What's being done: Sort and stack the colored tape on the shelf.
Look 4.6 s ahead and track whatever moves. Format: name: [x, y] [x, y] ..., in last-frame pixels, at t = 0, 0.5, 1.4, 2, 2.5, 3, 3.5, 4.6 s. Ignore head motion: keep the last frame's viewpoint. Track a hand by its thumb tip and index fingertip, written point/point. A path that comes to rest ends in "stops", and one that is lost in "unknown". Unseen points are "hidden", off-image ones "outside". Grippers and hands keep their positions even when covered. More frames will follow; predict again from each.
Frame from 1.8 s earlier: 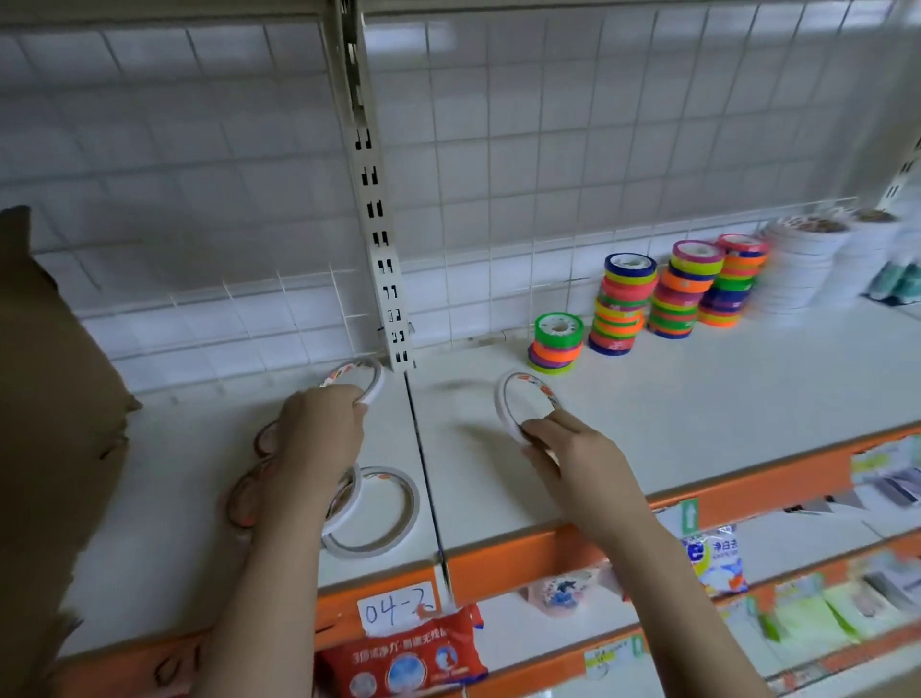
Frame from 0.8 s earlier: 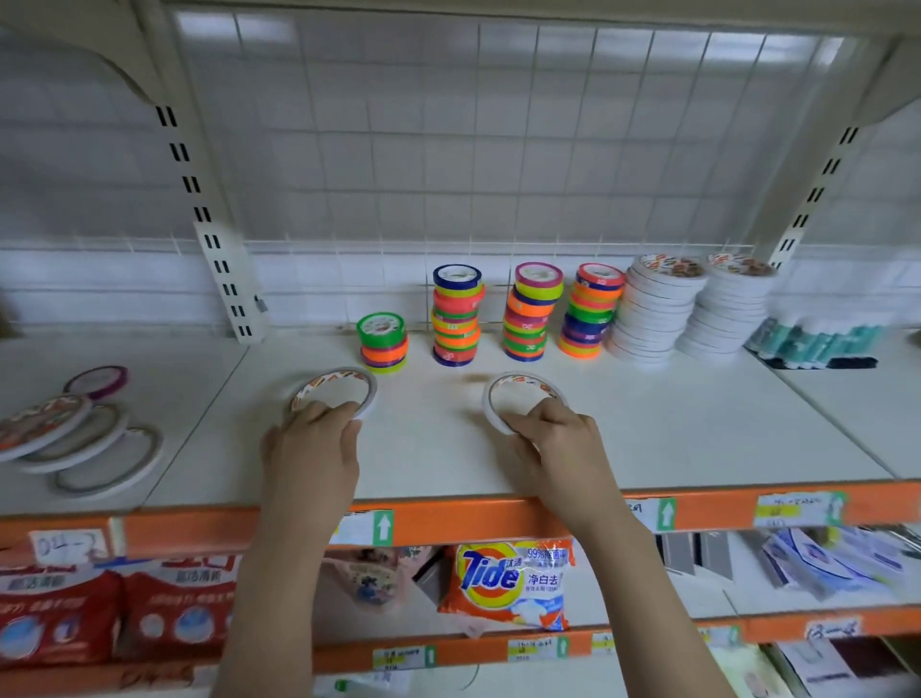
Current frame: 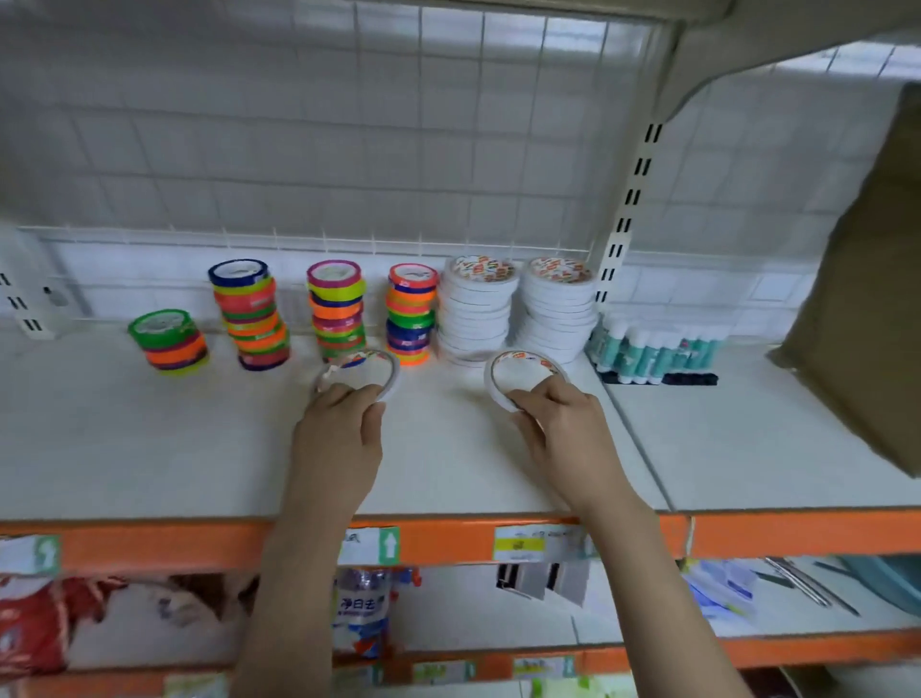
white tape roll: [358, 377] [381, 345] [429, 282] [487, 262] stops
white tape roll: [525, 381] [570, 263] [562, 266] stops
left hand: [375, 400]/[370, 396] [411, 364]/[402, 352] [443, 305]/[445, 297] [495, 270]/[495, 260] [468, 307]/[457, 258] [293, 435]/[281, 436] [40, 446]/[64, 441] outside
right hand: [523, 419]/[505, 397] [577, 292]/[565, 277] [564, 320]/[562, 285] [552, 426]/[546, 436] [552, 422]/[543, 422] [431, 432]/[438, 409] [190, 440]/[223, 441] outside

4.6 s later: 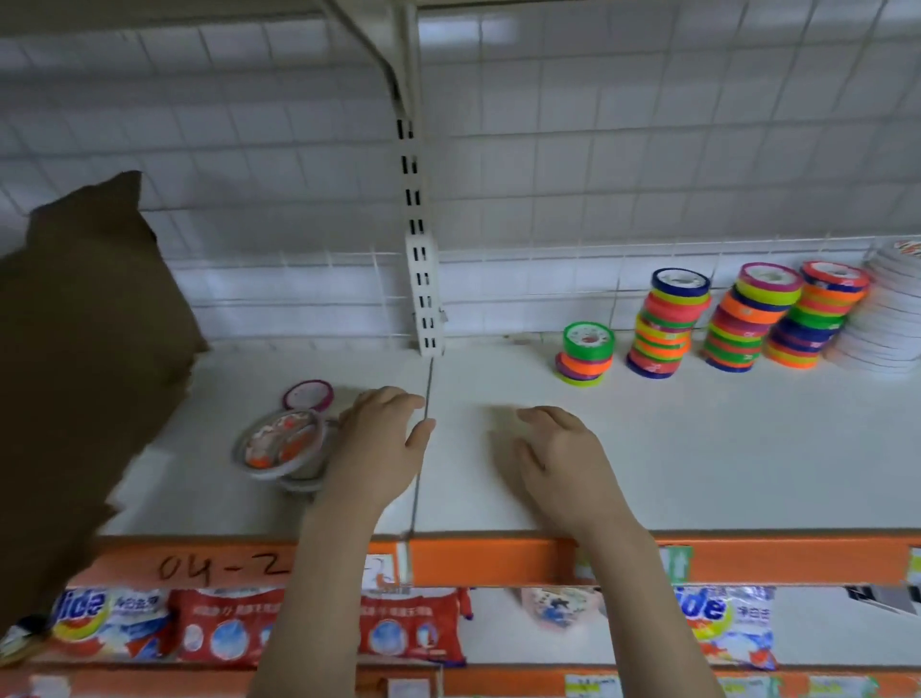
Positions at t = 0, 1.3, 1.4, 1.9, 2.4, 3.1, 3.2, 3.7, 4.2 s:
white tape roll: [278, 442] [259, 419] [267, 415] [471, 395] [582, 407] [638, 417] [702, 418] [877, 414] [868, 376]
white tape roll: hidden [296, 459] [325, 445] [637, 395] [767, 415] [828, 422] [893, 414] outside outside
left hand: [426, 414]/[422, 395] [262, 443]/[270, 454] [272, 437]/[269, 456] [492, 417]/[478, 430] [620, 435]/[593, 439] [683, 442]/[649, 438] [750, 448]/[715, 441] outside/[893, 448] outside/[884, 402]
right hand: [523, 445]/[519, 429] [341, 472]/[322, 455] [349, 464]/[333, 449] [632, 436]/[623, 423] [765, 456]/[735, 430] [823, 451]/[785, 417] [892, 448]/[856, 413] outside outside

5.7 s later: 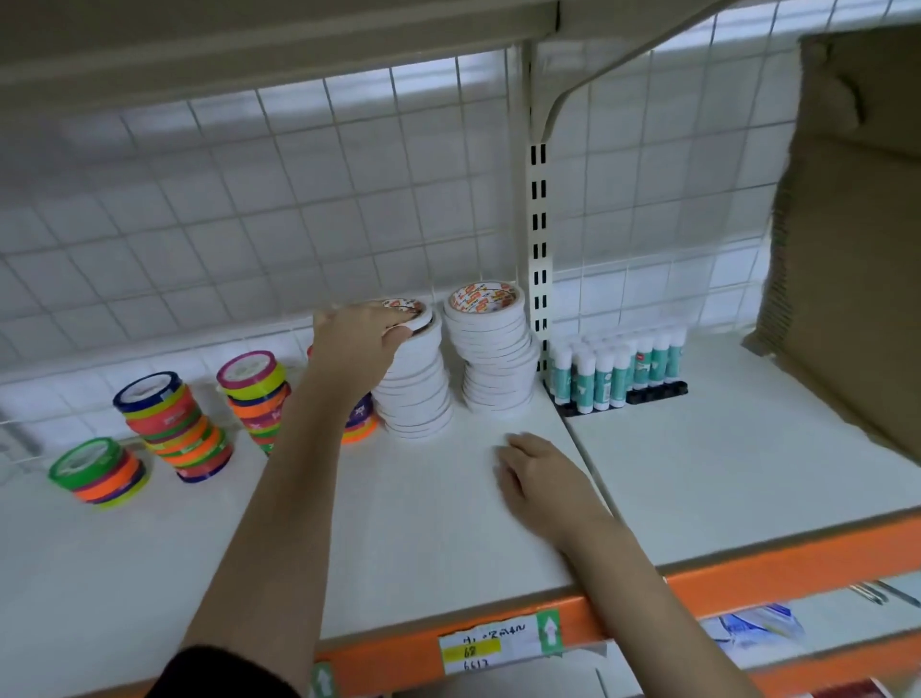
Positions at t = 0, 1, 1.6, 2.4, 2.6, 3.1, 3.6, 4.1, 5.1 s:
white tape roll: outside outside outside outside outside outside outside outside [134, 559]
orange tape roll: outside outside outside outside outside outside outside outside [91, 450]
left hand: [401, 319]/[407, 305] [284, 513]/[269, 474] outside/[2, 604] outside outside outside outside outside [65, 462]/[102, 442]
right hand: [501, 465]/[503, 465] [442, 487]/[450, 473] [82, 620]/[120, 599] outside/[39, 583] outside outside outside outside [80, 591]/[110, 570]

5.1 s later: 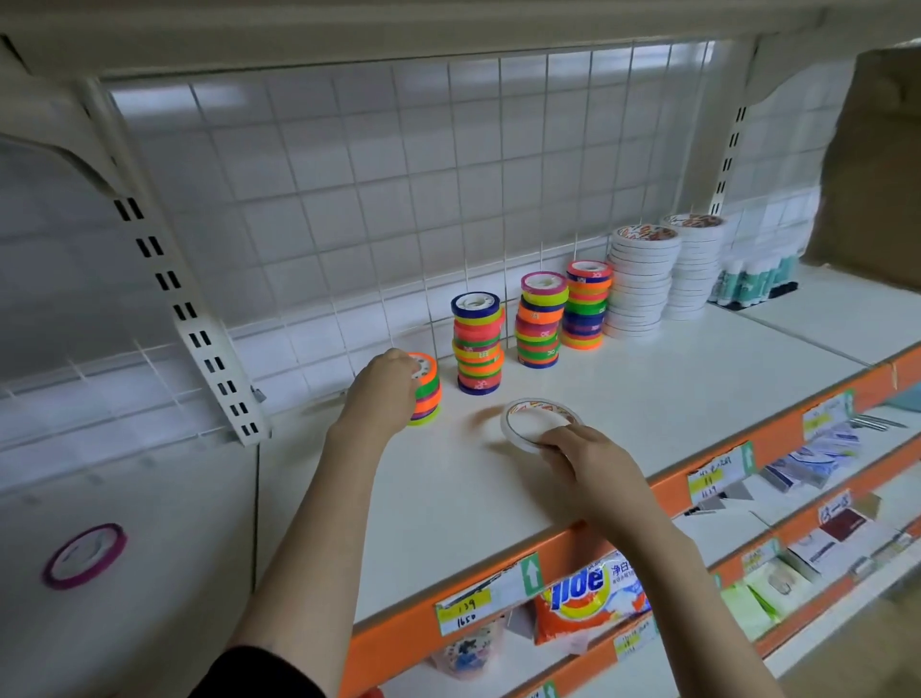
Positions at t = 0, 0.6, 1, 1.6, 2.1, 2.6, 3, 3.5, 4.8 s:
white tape roll: [541, 426] [583, 390] [669, 367] [664, 363] [747, 299] [731, 205] [700, 210] stops
left hand: [403, 379]/[414, 363] [478, 410]/[466, 387] [533, 428]/[518, 424] [536, 422]/[523, 429] [644, 360]/[622, 356] [671, 362]/[632, 377] [666, 364]/[635, 382] [669, 362]/[636, 380] [481, 474]/[463, 457]
right hand: [545, 440]/[535, 433] [593, 409]/[573, 398] [681, 389]/[667, 387] [679, 385]/[661, 384] [763, 316]/[739, 322] [746, 219]/[728, 221] [715, 212]/[697, 212] [720, 217]/[694, 213] [562, 437]/[547, 420]

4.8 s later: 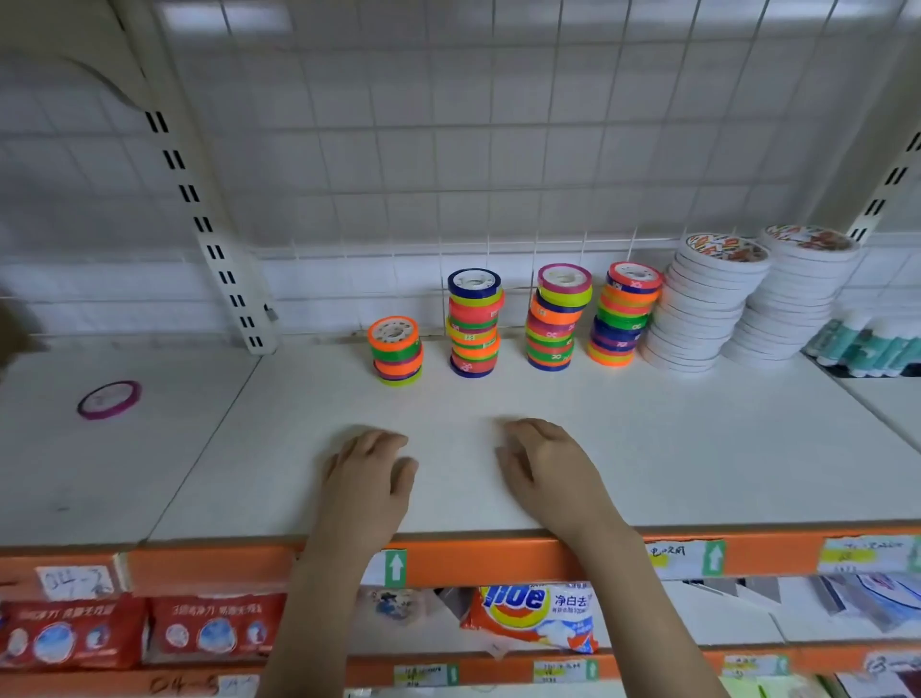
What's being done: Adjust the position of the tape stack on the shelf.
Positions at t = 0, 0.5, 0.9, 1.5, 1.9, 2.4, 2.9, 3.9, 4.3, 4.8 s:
magenta tape roll: [109, 399] [109, 399] [115, 399] [136, 397] [240, 385] [388, 315] [393, 327] stops
left hand: [408, 454]/[405, 432] [339, 443]/[336, 421] [152, 412]/[153, 398] [119, 405]/[129, 401] [224, 403]/[240, 388] [370, 340]/[394, 320] [384, 335]/[404, 318] [386, 386]/[350, 342] [432, 369]/[382, 366] [424, 379]/[378, 355]
right hand: [507, 450]/[506, 427] [440, 445]/[446, 426] [314, 434]/[322, 412] [284, 425]/[292, 405] [370, 432]/[376, 417] [476, 412]/[481, 399] [477, 427]/[481, 420] [476, 448]/[481, 422] [478, 449]/[481, 423] [474, 422]/[479, 427]

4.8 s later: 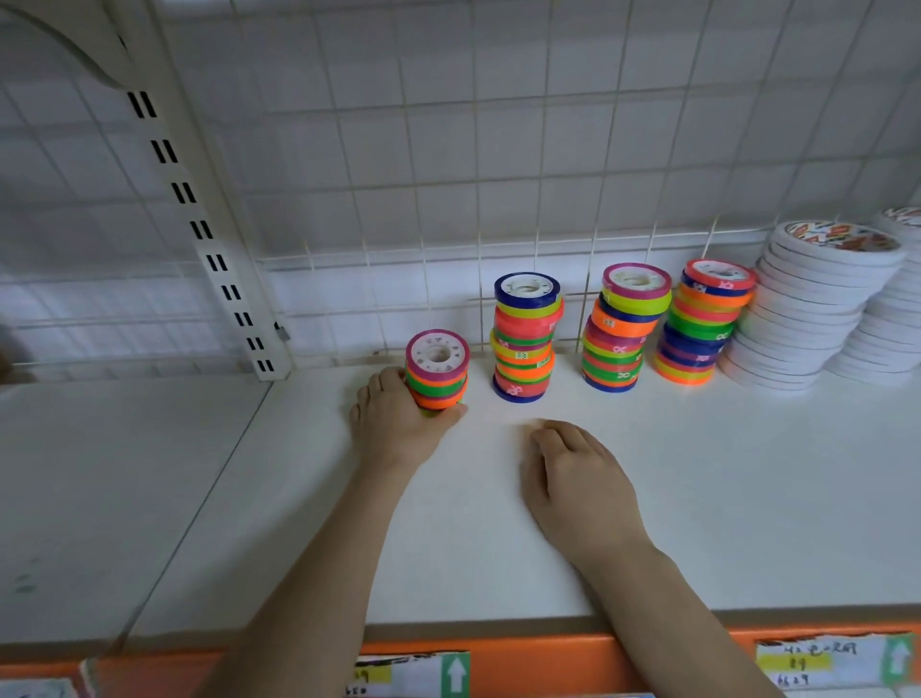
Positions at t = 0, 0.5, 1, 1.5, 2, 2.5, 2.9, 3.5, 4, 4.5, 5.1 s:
left hand: [463, 406]/[407, 378] [469, 414]/[433, 380] [478, 418]/[430, 396] [467, 403]/[437, 394] [473, 399]/[427, 382] [485, 408]/[432, 374] [471, 417]/[410, 360] [467, 407]/[402, 358] [464, 405]/[416, 367] [464, 420]/[428, 402] [455, 409]/[411, 396]
right hand: [533, 461]/[535, 465] [530, 448]/[529, 422] stops

